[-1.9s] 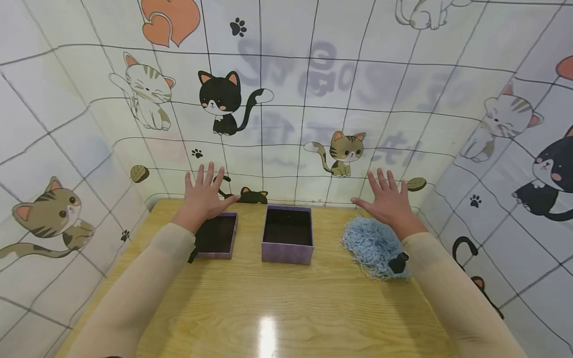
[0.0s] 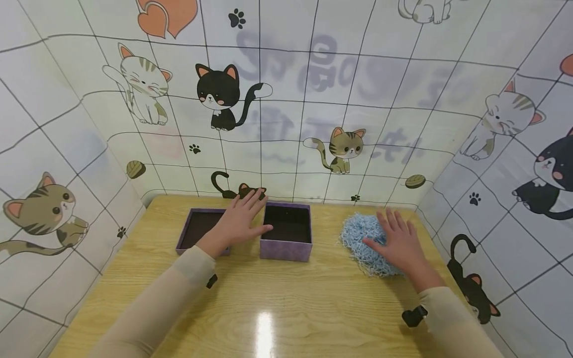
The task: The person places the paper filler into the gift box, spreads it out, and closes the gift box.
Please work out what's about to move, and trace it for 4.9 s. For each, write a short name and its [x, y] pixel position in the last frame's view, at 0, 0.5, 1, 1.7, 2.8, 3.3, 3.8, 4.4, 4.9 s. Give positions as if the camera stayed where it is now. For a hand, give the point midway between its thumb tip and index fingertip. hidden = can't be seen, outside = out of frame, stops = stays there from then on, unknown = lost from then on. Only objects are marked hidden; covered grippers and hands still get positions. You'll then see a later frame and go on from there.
light blue shredded paper filler: [370, 245] [370, 245] [370, 245] [368, 243] [374, 231] [373, 222] [368, 215] [353, 206] [334, 202]
right hand: [376, 227] [369, 237] [368, 240] [372, 237] [384, 215] [382, 206] [376, 198] [359, 189] [339, 186]

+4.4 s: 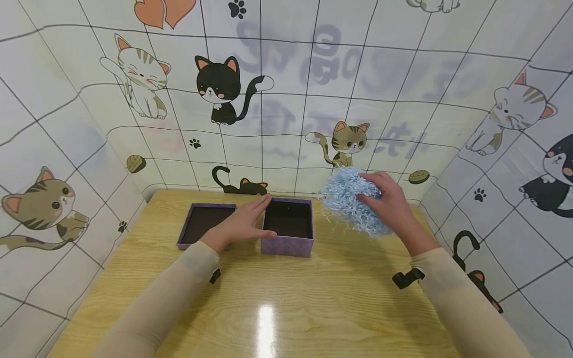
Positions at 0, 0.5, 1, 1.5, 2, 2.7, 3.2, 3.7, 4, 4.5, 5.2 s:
light blue shredded paper filler: [355, 202] [336, 197] [314, 196] [296, 207] [291, 218] [291, 228] [294, 224] [298, 222] [298, 222] [295, 221] [287, 217]
right hand: [362, 185] [342, 181] [319, 181] [299, 191] [292, 205] [285, 220] [296, 210] [320, 211] [314, 219] [313, 219] [292, 211]

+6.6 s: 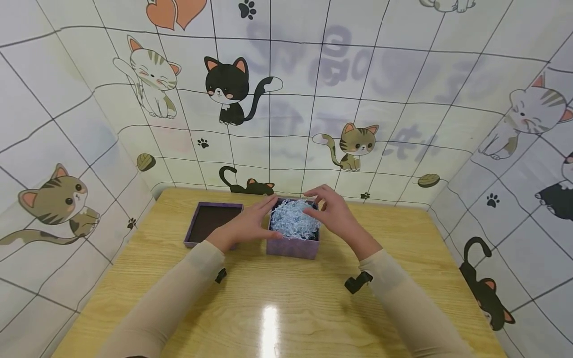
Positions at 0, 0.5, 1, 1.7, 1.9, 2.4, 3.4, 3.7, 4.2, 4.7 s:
right hand: [306, 204] [289, 212] [283, 220] [287, 220] [292, 216] [323, 202] [324, 204] [324, 200] [309, 207] [299, 212]

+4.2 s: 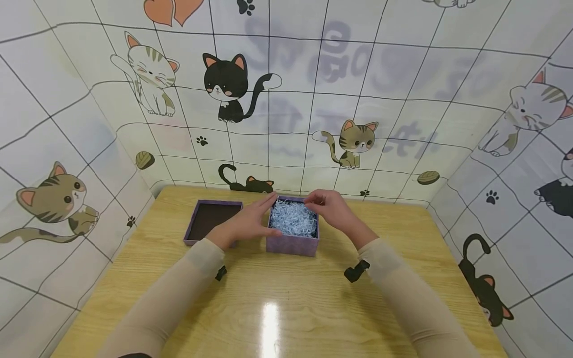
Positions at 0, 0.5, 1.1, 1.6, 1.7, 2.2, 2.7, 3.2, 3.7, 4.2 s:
right hand: [309, 204] [298, 210] [293, 212] [286, 215] [285, 217] [285, 217] [282, 213] [286, 218] stops

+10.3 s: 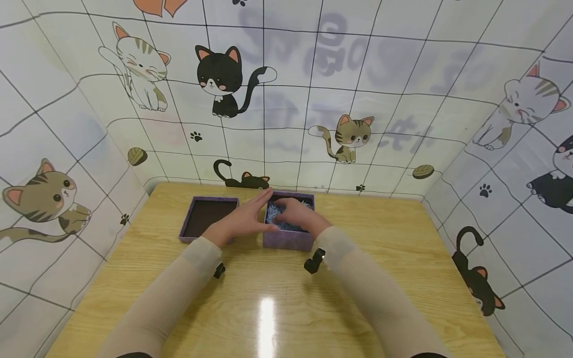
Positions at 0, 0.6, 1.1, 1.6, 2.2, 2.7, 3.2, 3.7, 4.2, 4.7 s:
shallow purple box lid: [208, 219] [208, 219] [208, 219] [208, 219] [208, 219] [210, 219] [209, 219] [207, 214] [209, 200] [220, 194]
left hand: [280, 209] [280, 208] [279, 207] [251, 201] [215, 206] [202, 217] [197, 224] [194, 219] [193, 208] [205, 203]
right hand: [276, 210] [287, 201] [294, 199] [267, 205] [235, 216] [229, 224] [229, 225] [227, 220] [228, 206] [241, 200]

